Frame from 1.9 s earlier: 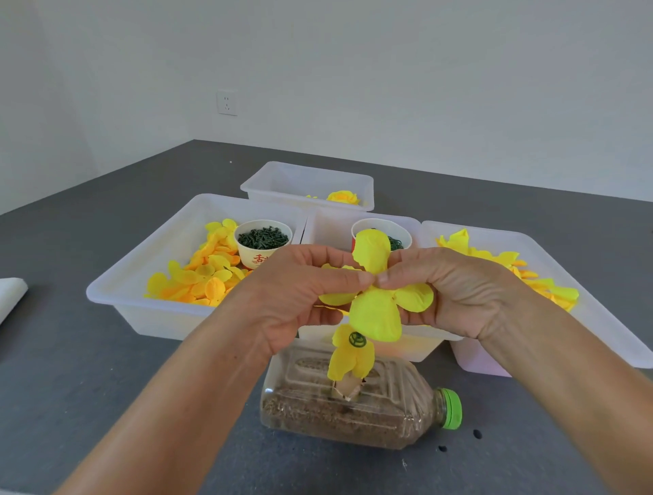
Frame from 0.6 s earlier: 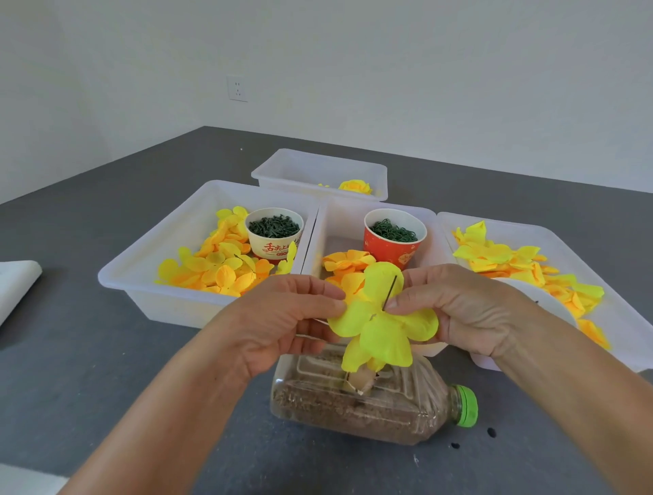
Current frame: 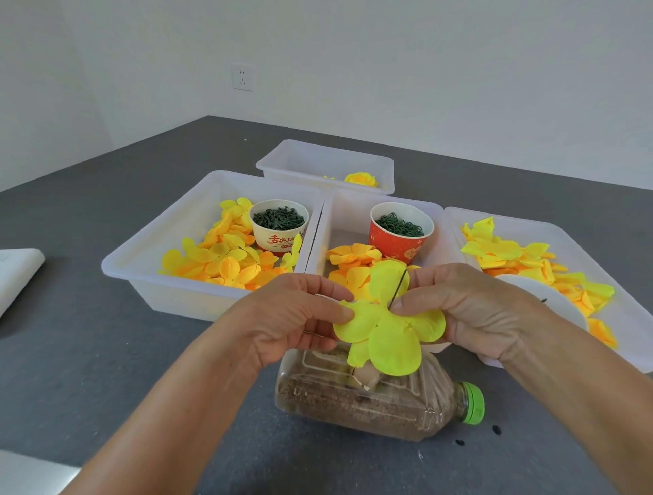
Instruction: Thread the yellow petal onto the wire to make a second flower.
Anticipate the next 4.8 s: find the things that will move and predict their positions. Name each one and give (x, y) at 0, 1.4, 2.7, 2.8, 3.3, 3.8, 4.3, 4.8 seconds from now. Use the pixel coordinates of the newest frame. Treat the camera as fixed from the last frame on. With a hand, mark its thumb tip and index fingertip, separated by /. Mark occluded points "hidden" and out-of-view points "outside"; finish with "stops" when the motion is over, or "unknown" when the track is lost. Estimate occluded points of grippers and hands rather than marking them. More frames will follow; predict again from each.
yellow rounded four-lobed fabric petal: (389, 312) (387, 316) (377, 325) (376, 327) (383, 333) (383, 331) (381, 338) (381, 338)
small yellow fabric petal: hidden hidden hidden hidden (406, 279) (406, 279) (407, 250) (423, 260)
left hand: (351, 316)/(356, 302) (383, 321)/(378, 294) (371, 321)/(370, 299) (366, 324)/(366, 296) (393, 321)/(396, 304) (394, 327)/(391, 321) (354, 283)/(370, 273) (373, 273)/(346, 244)
right hand: (395, 320)/(371, 303) (393, 325)/(378, 310) (372, 326)/(375, 319) (370, 329)/(376, 323) (384, 329)/(376, 312) (430, 276)/(405, 249) (408, 256)/(417, 261) (419, 261)/(424, 244)

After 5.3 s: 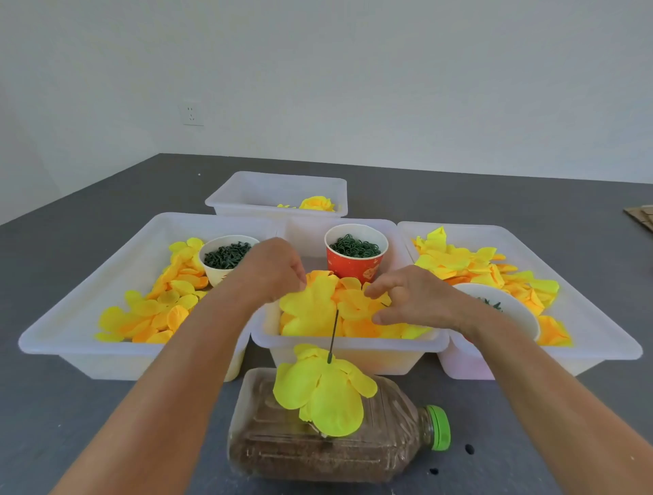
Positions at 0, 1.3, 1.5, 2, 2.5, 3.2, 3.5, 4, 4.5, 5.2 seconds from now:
yellow rounded four-lobed fabric petal: (310, 304) (345, 232) (349, 223) (333, 310) (333, 310) (340, 314) (339, 315) (335, 308) (336, 312) (337, 331)
left hand: (299, 280)/(303, 282) (343, 225)/(344, 220) (343, 215)/(344, 220) (329, 314)/(324, 301) (332, 311)/(338, 300) (336, 325)/(344, 306) (335, 321)/(341, 303) (332, 307)/(334, 304) (331, 320)/(344, 304) (304, 288)/(321, 311)
right hand: (369, 320)/(361, 295) (354, 233)/(339, 214) (364, 229)/(344, 209) (349, 319)/(332, 294) (336, 316)/(315, 302) (339, 318)/(315, 303) (338, 315)/(318, 299) (328, 304)/(320, 289) (341, 314)/(317, 296) (333, 328)/(318, 308)

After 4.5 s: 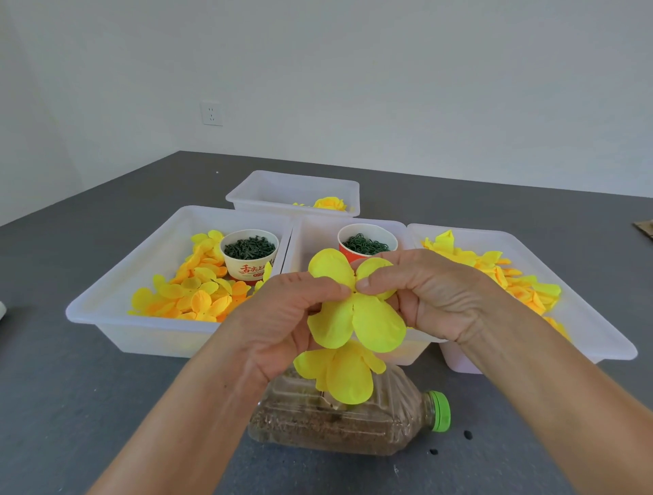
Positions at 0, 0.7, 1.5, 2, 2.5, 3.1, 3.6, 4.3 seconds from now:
yellow rounded four-lobed fabric petal: (342, 365) (342, 365) (334, 364) (337, 385) stops
yellow rounded four-lobed fabric petal: (354, 293) (355, 310) (351, 316) (350, 330) (348, 331) (350, 334) stops
left hand: (350, 299)/(359, 290) (326, 271)/(339, 293) (319, 332)/(314, 325) (314, 326)/(322, 320) (321, 311)/(322, 318) (354, 335)/(338, 305) (347, 336)/(336, 318) (344, 327)/(350, 317)
right hand: (358, 295)/(336, 281) (350, 309)/(336, 292) (357, 316)/(336, 302) (354, 336)/(332, 316) (352, 334)/(332, 315) (345, 334)/(334, 314) stops

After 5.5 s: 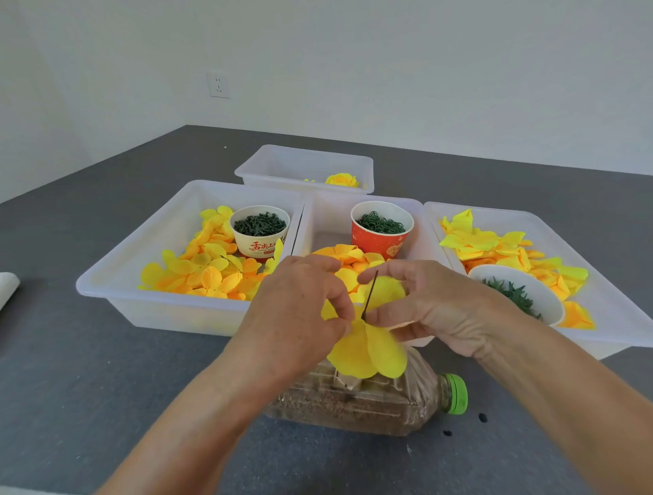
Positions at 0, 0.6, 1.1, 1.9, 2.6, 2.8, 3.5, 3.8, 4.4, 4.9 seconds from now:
yellow pointed four-lobed fabric petal: hidden hidden hidden hidden hidden (474, 248) (504, 175) (416, 192) (384, 224) (398, 236)
left hand: (350, 319)/(361, 319) (360, 322)/(365, 315) (369, 318)/(376, 311) (390, 310)/(394, 287) (412, 188)/(415, 239) (401, 197)/(405, 233) (399, 184)/(398, 205) (416, 156)/(413, 194) (375, 226)/(381, 227) (386, 246)/(381, 229)
right hand: (359, 326)/(350, 283) (350, 333)/(356, 322) (356, 333)/(358, 316) (464, 242)/(475, 220) (458, 246)/(466, 238) (465, 237)/(469, 241) (517, 174)/(519, 163) (417, 179)/(416, 176) (400, 201)/(387, 206) (401, 249)/(419, 235)

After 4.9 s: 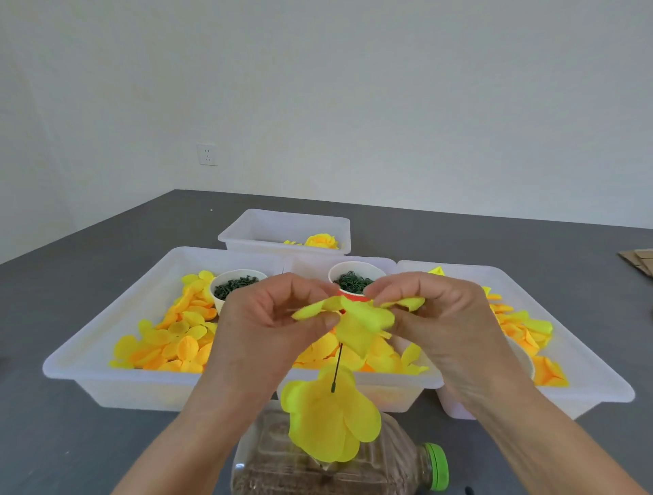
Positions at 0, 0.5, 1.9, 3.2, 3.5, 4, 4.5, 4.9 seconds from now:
yellow pointed four-lobed fabric petal: (357, 311) (351, 310) (340, 337) (338, 344) (339, 350) (338, 356) (338, 356) (343, 356)
left hand: (348, 321)/(341, 307) (343, 319)/(328, 316) (338, 343)/(331, 340) (336, 357)/(329, 348) (340, 359)/(334, 351) (279, 335)/(282, 337) (295, 336)/(303, 354) (333, 344)/(328, 352)
right hand: (363, 322)/(374, 312) (348, 319)/(363, 319) (343, 350)/(332, 337) (331, 342)/(334, 338) (334, 353)/(334, 345) (342, 362)/(340, 357) (344, 364)/(339, 357) (340, 370)/(334, 354)

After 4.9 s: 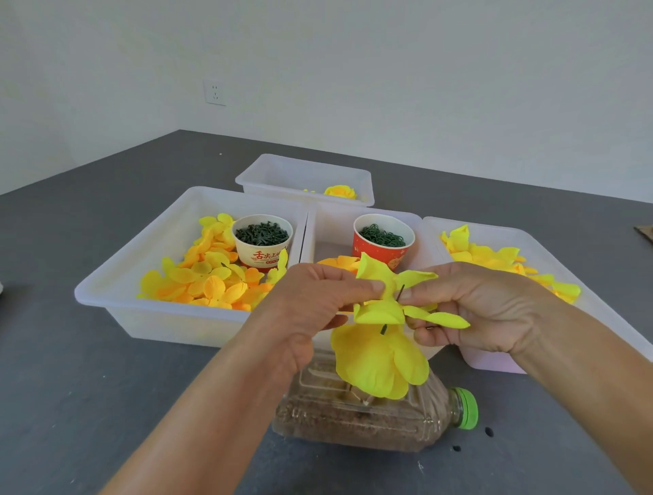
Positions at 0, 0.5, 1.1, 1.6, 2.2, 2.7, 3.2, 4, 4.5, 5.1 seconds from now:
yellow pointed four-lobed fabric petal: (397, 299) (390, 303) (388, 317) (382, 328) (381, 329) (377, 336) (380, 338) (374, 350) (382, 339) (381, 339)
left hand: (387, 286)/(374, 295) (384, 309)/(383, 303) (388, 317)/(373, 307) (372, 318)/(368, 308) (378, 326)/(373, 311) (375, 334)/(367, 311) (370, 333)/(361, 292) (373, 336)/(384, 335) (354, 307)/(407, 315) (386, 292)/(419, 295)
right hand: (401, 310)/(388, 296) (393, 315)/(382, 295) (404, 331)/(372, 306) (383, 343)/(374, 315) (381, 332)/(372, 317) (376, 341)/(375, 320) (378, 337)/(375, 313) (370, 343)/(373, 331) (493, 267)/(483, 249) (499, 254)/(496, 266)

